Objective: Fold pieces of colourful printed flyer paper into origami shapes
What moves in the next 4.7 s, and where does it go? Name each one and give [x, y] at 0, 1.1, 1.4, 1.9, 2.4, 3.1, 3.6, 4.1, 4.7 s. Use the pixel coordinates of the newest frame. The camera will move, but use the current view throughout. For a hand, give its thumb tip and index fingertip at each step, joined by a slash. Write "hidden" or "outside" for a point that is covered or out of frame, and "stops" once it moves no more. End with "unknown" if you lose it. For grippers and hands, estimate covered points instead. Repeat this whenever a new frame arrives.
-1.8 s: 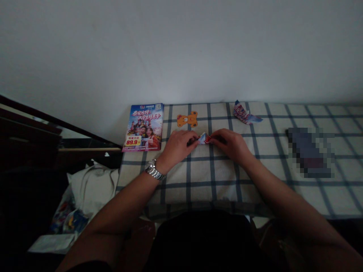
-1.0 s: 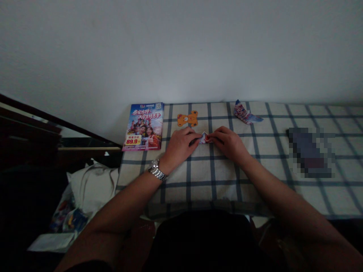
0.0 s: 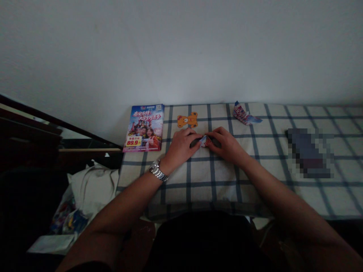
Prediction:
right hand: [207, 143]/[203, 136] [208, 145]/[206, 138] [209, 145]/[208, 138] [208, 146]/[208, 143] [212, 140]/[213, 141] [211, 140]/[211, 143] [211, 140]/[211, 143] [214, 138]/[214, 139] [214, 138]/[213, 139]

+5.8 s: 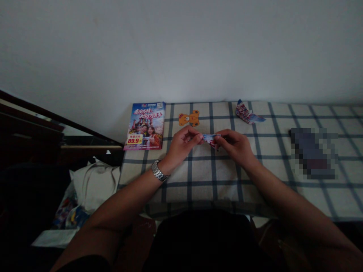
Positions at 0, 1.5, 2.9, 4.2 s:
left hand: [203, 137]/[198, 137] [204, 138]/[198, 139] [207, 145]/[204, 145] [205, 143]/[206, 139]

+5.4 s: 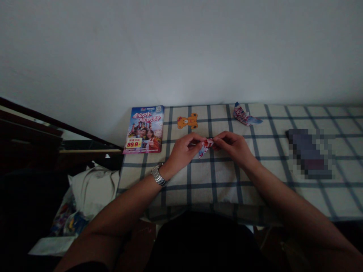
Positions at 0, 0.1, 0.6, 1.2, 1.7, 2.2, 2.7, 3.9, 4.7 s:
right hand: [214, 140]/[214, 143] [214, 139]/[214, 143] [212, 143]/[213, 146] [213, 143]/[214, 147] [215, 139]/[212, 147] [210, 144]/[214, 151] [209, 146]/[211, 152] [206, 151]/[208, 158] [208, 149]/[212, 156]

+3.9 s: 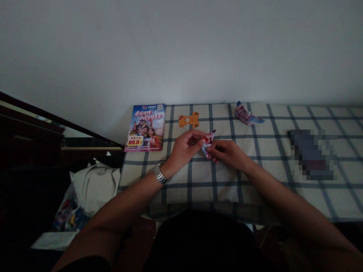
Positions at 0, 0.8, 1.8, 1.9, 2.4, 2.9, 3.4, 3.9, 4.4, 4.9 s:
small folded flyer paper: [208, 144] [208, 147] [208, 157] [208, 157] [208, 152] [210, 153] [210, 143] [210, 141] stops
left hand: [207, 141]/[206, 137] [209, 144]/[207, 138] [211, 145]/[207, 145] [211, 146]/[208, 147] [209, 142]/[205, 145] [211, 149]/[208, 150] [207, 142]/[204, 145] [205, 140]/[202, 142] [203, 137]/[201, 137] [201, 134]/[200, 137]
right hand: [207, 150]/[209, 157] [209, 148]/[213, 155] [208, 152]/[210, 157] [208, 152]/[209, 158] [209, 148]/[207, 152] [209, 151]/[210, 157] [214, 143]/[212, 143] [217, 140]/[212, 139] stops

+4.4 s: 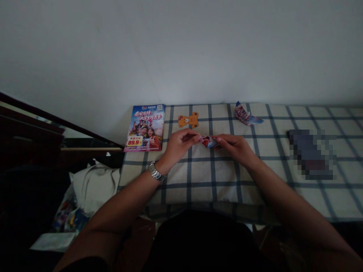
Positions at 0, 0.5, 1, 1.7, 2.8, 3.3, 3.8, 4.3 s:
left hand: [202, 137]/[200, 137] [200, 134]/[200, 137] [201, 137]/[200, 137] [210, 151]/[210, 145] [211, 148]/[208, 139] stops
right hand: [217, 140]/[208, 140] [217, 139]/[209, 139] [213, 146]/[212, 139] [213, 148]/[210, 147] [210, 146]/[209, 139] [210, 146]/[209, 140] [211, 145]/[208, 140] [211, 145]/[206, 139]

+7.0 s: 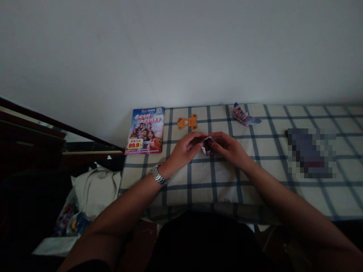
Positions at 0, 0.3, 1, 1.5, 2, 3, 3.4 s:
right hand: [211, 145]/[207, 137] [213, 144]/[209, 134] [211, 147]/[207, 141] [211, 147]/[206, 137] [207, 152]/[205, 141] [208, 150]/[205, 142] [207, 152]/[207, 144]

